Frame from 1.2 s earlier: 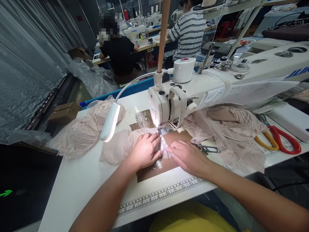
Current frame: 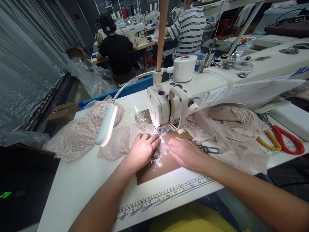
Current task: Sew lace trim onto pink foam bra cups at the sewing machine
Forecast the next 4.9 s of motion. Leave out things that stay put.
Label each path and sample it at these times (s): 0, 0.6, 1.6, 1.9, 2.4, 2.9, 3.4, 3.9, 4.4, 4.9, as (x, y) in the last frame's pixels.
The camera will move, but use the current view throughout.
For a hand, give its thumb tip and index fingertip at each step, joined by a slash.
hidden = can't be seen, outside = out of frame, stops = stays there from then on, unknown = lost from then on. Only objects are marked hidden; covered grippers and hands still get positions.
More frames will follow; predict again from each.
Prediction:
pink foam bra cup with lace: (157, 137) (148, 128) (163, 165) (162, 167) (163, 178) (164, 189) (164, 190) (168, 185) (172, 183) (173, 184)
small black thread snips: (210, 150) (210, 150) (193, 142) (200, 147) (171, 150) (165, 157) (166, 157) (167, 152) (169, 153) (162, 162)
left hand: (153, 146)/(160, 140) (149, 141)/(155, 133) (171, 194)/(179, 184) (153, 152)/(146, 135) (159, 156)/(161, 154) (162, 165)/(160, 166) (162, 164)/(156, 169) (154, 168)/(156, 158) (145, 156)/(146, 150) (125, 142)/(122, 135)
right hand: (171, 150)/(167, 151) (167, 143)/(160, 141) (206, 149)/(192, 141) (212, 152)/(198, 142) (176, 154)/(166, 146) (162, 160)/(159, 160) (162, 159)/(159, 159) (163, 156)/(164, 159) (163, 157)/(165, 159) (164, 160)/(156, 160)

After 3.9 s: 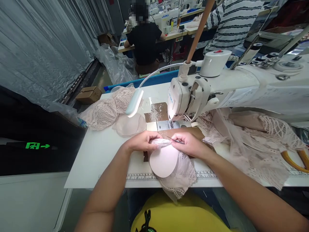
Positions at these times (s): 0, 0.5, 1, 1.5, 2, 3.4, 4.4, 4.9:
pink foam bra cup with lace: (171, 167) (176, 166) (176, 168) (200, 167) (195, 164) (195, 163) stops
pink foam bra cup with lace: (129, 125) (129, 125) (135, 126) (146, 149) (151, 157) (152, 162) (155, 164) (156, 164)
small black thread snips: (177, 141) (179, 141) (170, 149) (183, 145) (169, 138) (166, 137) (167, 136) (166, 139)
left hand: (162, 149)/(165, 144) (157, 139)/(157, 135) (141, 125)/(139, 118) (153, 133)/(150, 134) (157, 139)/(157, 134) (163, 141)/(162, 143) (162, 143)/(160, 144) (163, 143)/(158, 145)
right hand: (172, 144)/(172, 147) (172, 143)/(173, 146) (172, 147)/(165, 146) (178, 147)/(175, 146) (163, 140)/(168, 144) (166, 138)/(165, 142) (167, 136)/(166, 139) (164, 141)/(162, 141)

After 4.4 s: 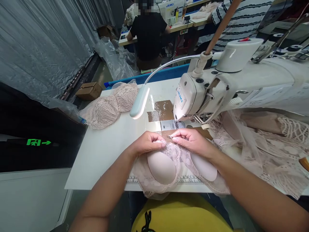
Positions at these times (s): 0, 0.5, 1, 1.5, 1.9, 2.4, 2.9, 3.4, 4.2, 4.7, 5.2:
pink foam bra cup with lace: (159, 168) (160, 167) (162, 168) (158, 164) (158, 164) (159, 165) (161, 164) (160, 165) (159, 164) (159, 168) (158, 176)
small black thread snips: (174, 138) (173, 142) (173, 139) (175, 140) (172, 139) (173, 141) (177, 142) (177, 138) (172, 140) (172, 139) (204, 147)
left hand: (167, 146)/(165, 146) (169, 145)/(163, 147) (170, 144)/(168, 146) (165, 145)/(164, 140) (168, 144)/(168, 144) (168, 144)/(166, 147) (160, 147)/(155, 148) (169, 145)/(168, 145) (169, 143)/(167, 146) (170, 146)/(167, 149) (157, 162)/(162, 149)
right hand: (173, 138)/(172, 140) (170, 143)/(168, 143) (169, 142)/(166, 135) (168, 141)/(173, 147) (171, 141)/(167, 139) (170, 142)/(168, 143) (169, 145)/(171, 148) (169, 138)/(167, 141) (169, 142)/(168, 142) (171, 141)/(170, 141) (202, 149)/(205, 154)

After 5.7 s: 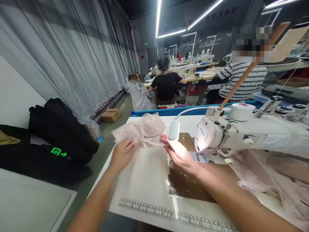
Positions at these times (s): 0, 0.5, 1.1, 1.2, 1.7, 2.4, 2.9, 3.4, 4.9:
small black thread snips: hidden hidden outside outside outside outside (229, 208) (193, 205) (303, 220)
pink lace and mesh cup piece: hidden hidden hidden hidden (266, 162) outside outside outside hidden
pink lace and mesh cup piece: hidden hidden hidden hidden hidden hidden (197, 183) (192, 201) (139, 171)
left hand: (133, 146)/(134, 145) (141, 140)/(138, 128) (249, 200)/(244, 196) (273, 191)/(264, 181) (281, 163)/(264, 162) outside (208, 211)/(201, 190) outside/(203, 212) outside/(203, 226)
right hand: (167, 146)/(159, 141) (183, 166)/(171, 161) outside outside outside outside (245, 221)/(219, 207) (203, 220)/outside unknown

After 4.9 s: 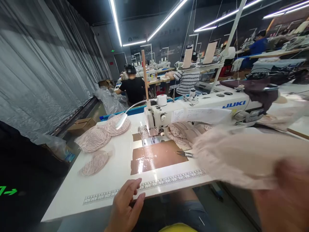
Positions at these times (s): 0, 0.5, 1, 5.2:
pink lace and mesh cup piece: hidden (157, 208) (163, 203) hidden
left hand: (141, 195)/(143, 181) (158, 205)/(159, 198) unknown

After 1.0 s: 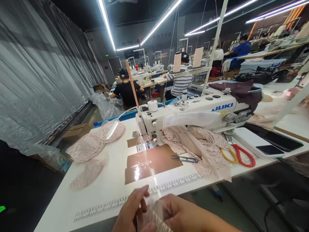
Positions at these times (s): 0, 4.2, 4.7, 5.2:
pink lace and mesh cup piece: (154, 218) hidden hidden (162, 183)

